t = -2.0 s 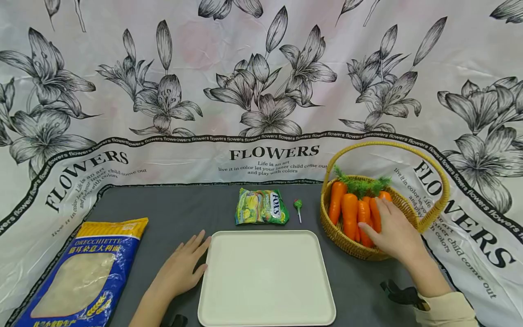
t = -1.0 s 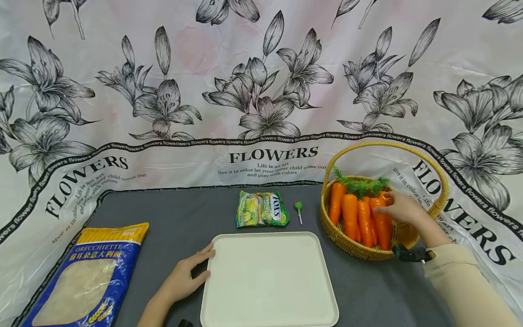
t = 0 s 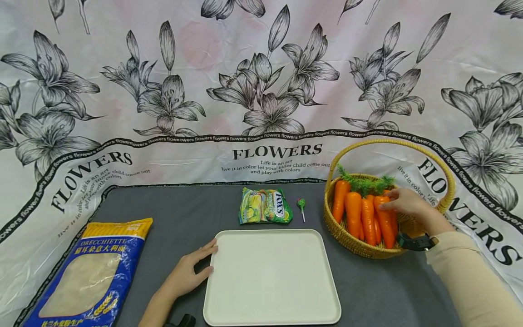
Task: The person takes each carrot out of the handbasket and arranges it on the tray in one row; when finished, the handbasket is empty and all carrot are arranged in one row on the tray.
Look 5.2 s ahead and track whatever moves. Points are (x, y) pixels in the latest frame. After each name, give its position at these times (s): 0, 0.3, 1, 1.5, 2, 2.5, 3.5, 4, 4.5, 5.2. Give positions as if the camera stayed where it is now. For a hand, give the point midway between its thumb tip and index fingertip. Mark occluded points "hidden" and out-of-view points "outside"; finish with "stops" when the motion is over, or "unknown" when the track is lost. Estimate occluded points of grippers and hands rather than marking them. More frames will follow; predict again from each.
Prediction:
orange carrot with green top: (386, 219) (384, 217) (380, 207) (358, 211) (305, 223) (253, 246) (221, 279) (220, 280) (218, 281) (224, 282)
right hand: (383, 200) (383, 198) (387, 185) (368, 190) (314, 201) (261, 221) (229, 251) (230, 253) (231, 257) (238, 256)

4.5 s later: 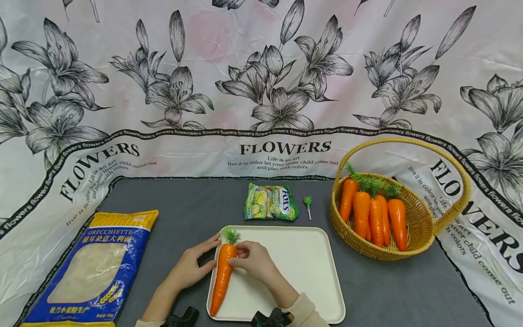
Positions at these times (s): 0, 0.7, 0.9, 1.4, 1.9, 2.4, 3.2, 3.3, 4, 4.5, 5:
right hand: (236, 253) (244, 252) (248, 247) (262, 232) (297, 215) (357, 198) (395, 188) (395, 189) (392, 197) (394, 201) (394, 203)

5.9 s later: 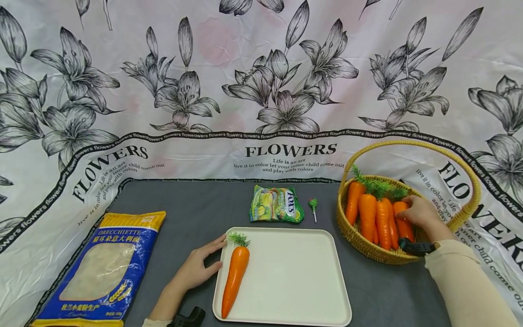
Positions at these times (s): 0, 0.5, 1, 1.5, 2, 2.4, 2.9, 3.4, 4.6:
orange carrot with green top: (404, 225) (406, 218) (404, 211) (393, 210) (348, 226) (304, 242) (269, 263) (256, 277) (246, 279)
right hand: (401, 207) (405, 199) (407, 188) (399, 186) (357, 205) (312, 218) (275, 238) (261, 251) (257, 259)

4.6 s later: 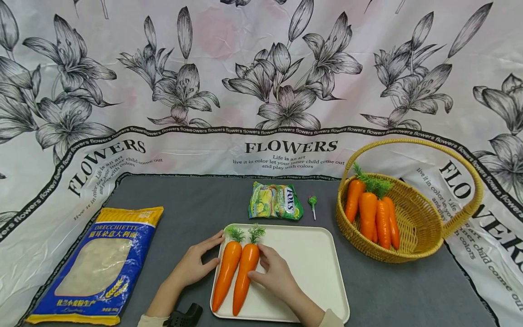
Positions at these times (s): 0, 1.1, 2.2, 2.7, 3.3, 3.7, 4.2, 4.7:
right hand: (256, 256) (284, 238) (375, 208) (399, 193) (395, 194) (390, 200) stops

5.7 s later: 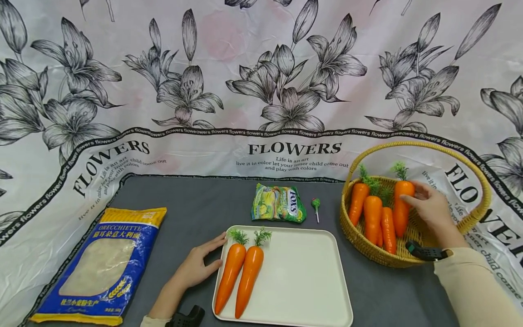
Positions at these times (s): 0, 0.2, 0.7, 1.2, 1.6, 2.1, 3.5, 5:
orange carrot with green top: (402, 207) (403, 207) (404, 201) (388, 212) (357, 232) (312, 254) (265, 278) (265, 280)
right hand: (407, 187) (407, 186) (412, 181) (395, 191) (365, 210) (319, 230) (276, 255) (292, 247)

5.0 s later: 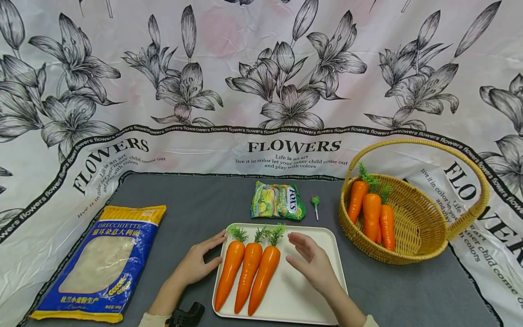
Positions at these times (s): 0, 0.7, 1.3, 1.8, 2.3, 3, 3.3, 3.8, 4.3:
orange carrot with green top: (387, 227) (387, 227) (387, 227) (387, 227) (387, 227) (388, 227) (388, 227) (392, 222) (400, 211)
right hand: (292, 244) (334, 224) (380, 204) (398, 190) (394, 198) (386, 209) (386, 210) (394, 204) (405, 193)

